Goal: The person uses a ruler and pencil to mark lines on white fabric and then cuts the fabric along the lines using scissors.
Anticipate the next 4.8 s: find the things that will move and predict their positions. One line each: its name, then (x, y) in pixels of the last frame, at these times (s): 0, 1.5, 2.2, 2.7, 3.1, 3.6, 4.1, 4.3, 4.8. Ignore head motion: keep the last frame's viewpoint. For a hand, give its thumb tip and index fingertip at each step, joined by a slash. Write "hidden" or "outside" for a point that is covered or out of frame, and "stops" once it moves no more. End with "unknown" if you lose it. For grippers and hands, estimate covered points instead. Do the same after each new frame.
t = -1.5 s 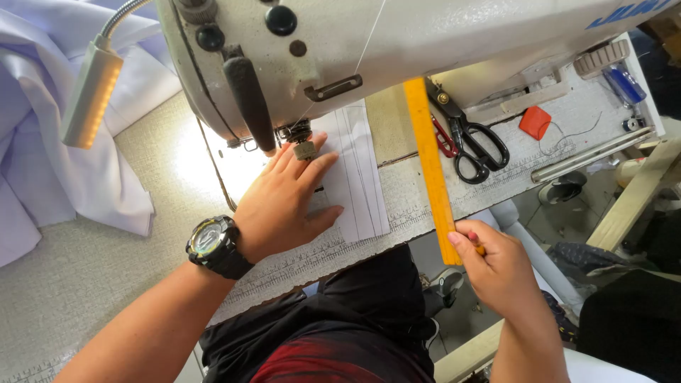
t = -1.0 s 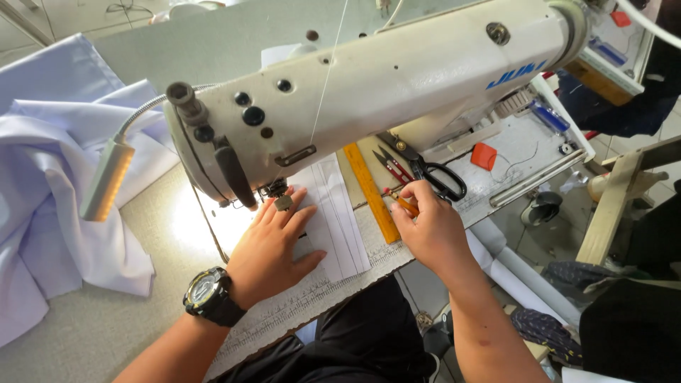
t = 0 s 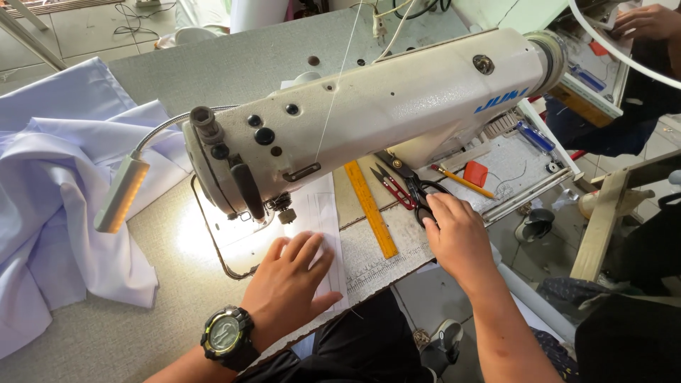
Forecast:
large black scissors: (414, 187) (424, 249) (425, 223) (423, 220) (412, 253) (402, 346) (367, 366) (343, 352) (339, 345)
white fabric piece with pencil lines: (314, 218) (310, 236) (303, 237) (251, 285) (291, 279) (296, 271) (294, 273) (290, 271) (286, 274)
left hand: (340, 298)/(329, 252) (327, 282)/(320, 260) (303, 287)/(303, 265) (277, 322)/(292, 285) (343, 309)/(349, 267) (314, 332)/(300, 288) (297, 325)/(273, 287) stops
right hand: (428, 220)/(429, 198) (437, 300)/(431, 256) (431, 270)/(432, 231) (437, 265)/(432, 225) (434, 296)/(414, 256) outside/(422, 350) outside/(380, 369) outside/(353, 354) outside/(350, 351)

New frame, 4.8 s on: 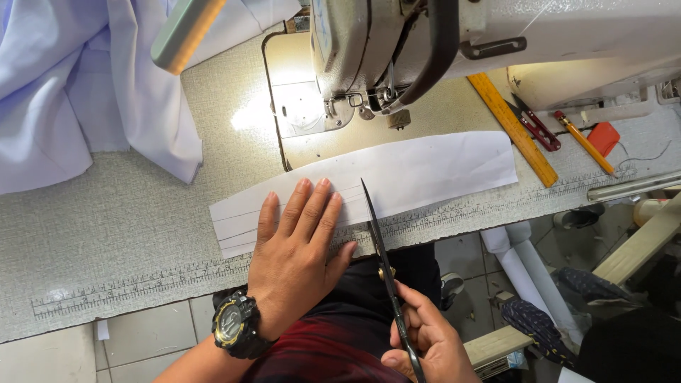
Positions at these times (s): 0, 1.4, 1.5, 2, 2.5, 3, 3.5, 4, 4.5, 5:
large black scissors: (387, 274) (376, 203) (372, 193) (357, 197) (357, 197) (357, 197) (357, 197) (413, 182) (467, 238) (432, 310)
white fabric piece with pencil lines: (356, 186) (266, 214) (272, 213) (284, 207) (284, 207) (284, 207) (285, 207) (342, 205) (379, 196) (396, 175)
wide plain white fabric offcut: hidden (496, 172) (496, 172) (496, 172) outside outside (667, 136) stops
left hand: (352, 243)/(338, 199) (330, 237)/(314, 215) (336, 245)/(319, 206) (339, 251)/(322, 207) (341, 246)/(319, 203) (339, 246)/(319, 204) (346, 252)/(331, 207) (352, 259)/(344, 240) (375, 242)/(375, 204) (382, 222)/(384, 181)
right hand: (381, 355)/(393, 282) (351, 257)/(384, 198) (343, 247)/(383, 186) (412, 266)/(445, 203) outside (647, 109)/(631, 115) (406, 260)/(404, 242) (428, 236)/(435, 209) (465, 303)/(480, 245) outside/(422, 344)

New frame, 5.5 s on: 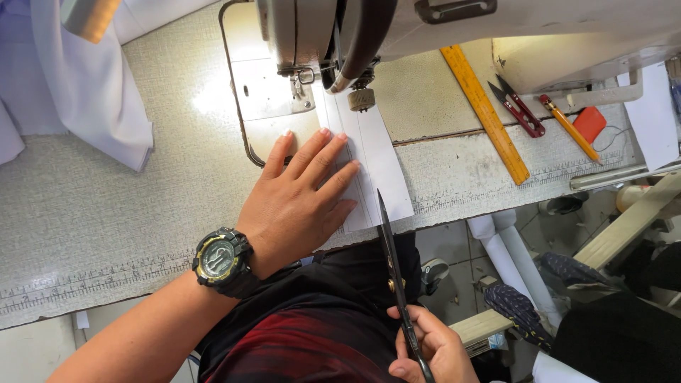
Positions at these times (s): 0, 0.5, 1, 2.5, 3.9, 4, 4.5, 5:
large black scissors: (398, 285) (396, 280) (396, 279) (396, 280) (389, 260) (389, 260) (386, 252) (384, 250)
left hand: (351, 203)/(356, 167) (351, 203)/(355, 167) (352, 203)/(356, 167) (351, 207)/(354, 168) (353, 219)/(354, 170) (352, 219)/(354, 169) (354, 225)/(357, 175) (353, 226)/(356, 174)
right hand: (387, 363)/(386, 312) (384, 355)/(386, 308) (382, 354)/(386, 307) (377, 352)/(387, 312) (370, 326)/(379, 291) (369, 326)/(378, 294) (367, 310)/(373, 281) (365, 311)/(372, 284)

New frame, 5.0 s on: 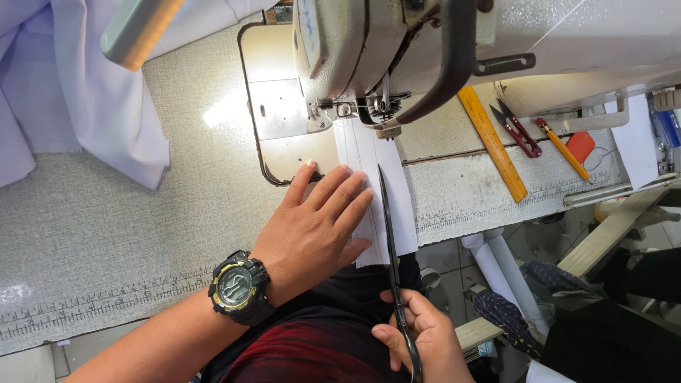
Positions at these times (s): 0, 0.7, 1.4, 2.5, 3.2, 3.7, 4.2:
large black scissors: (393, 266) (393, 250) (393, 235) (438, 160) (488, 167) (496, 150) (496, 150)
white fabric piece with pencil lines: (373, 189) (371, 201) (370, 205) (359, 195) (363, 199) (363, 199) (351, 209)
narrow tapered white fabric strip: hidden hidden (406, 205) (445, 143) (441, 156) (427, 145) (423, 177)
left hand: (366, 244)/(370, 194) (367, 252)/(373, 202) (368, 258)/(374, 207) (370, 237)/(365, 205) (368, 234)/(365, 216) (368, 233)/(366, 216) (366, 237)/(369, 204)
right hand: (375, 326)/(380, 298) (374, 306)/(374, 283) (374, 294)/(376, 286) (425, 197)/(425, 185) (466, 207)/(485, 148) (395, 223)/(415, 193) (397, 229)/(402, 212)

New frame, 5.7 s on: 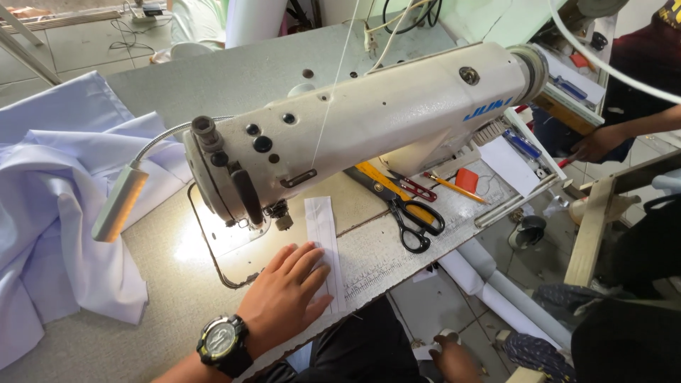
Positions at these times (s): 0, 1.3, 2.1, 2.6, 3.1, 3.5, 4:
large black scissors: (399, 206) (394, 248) (387, 315) (383, 359) stops
white fabric piece with pencil lines: (323, 251) (320, 253) (314, 258) stops
left hand: (332, 299)/(328, 268) (323, 294)/(317, 266) (324, 292)/(313, 257) stops
right hand: (432, 350)/(433, 339) (404, 296)/(407, 258) unknown

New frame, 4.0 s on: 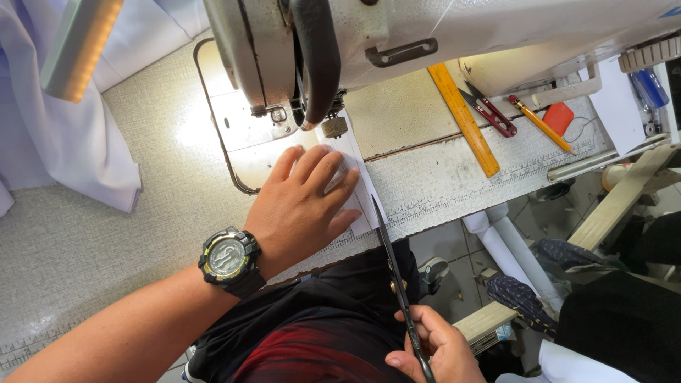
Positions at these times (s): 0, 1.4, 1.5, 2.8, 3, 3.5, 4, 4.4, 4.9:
large black scissors: (399, 287) (399, 288) (399, 287) (399, 282) (400, 284) (396, 274) (395, 267) (396, 269) (394, 261)
white fabric piece with pencil lines: (351, 170) (351, 172) (351, 172) (353, 182) (355, 186) (355, 192) (357, 198) stops
left hand: (358, 214)/(356, 173) (358, 215)/(355, 172) (358, 215)/(355, 172) (360, 222)/(358, 179) (354, 209)/(343, 155) (354, 218)/(344, 162) (360, 228)/(349, 171) (357, 216)/(345, 163) (356, 224)/(345, 176)
right hand: (386, 356)/(395, 316) (387, 355)/(396, 319) (388, 356)/(397, 320) (386, 347)/(396, 318) (388, 348)/(397, 319) (384, 337)/(392, 307) (381, 326)/(388, 303) (384, 330)/(392, 306) (382, 320)/(388, 298)

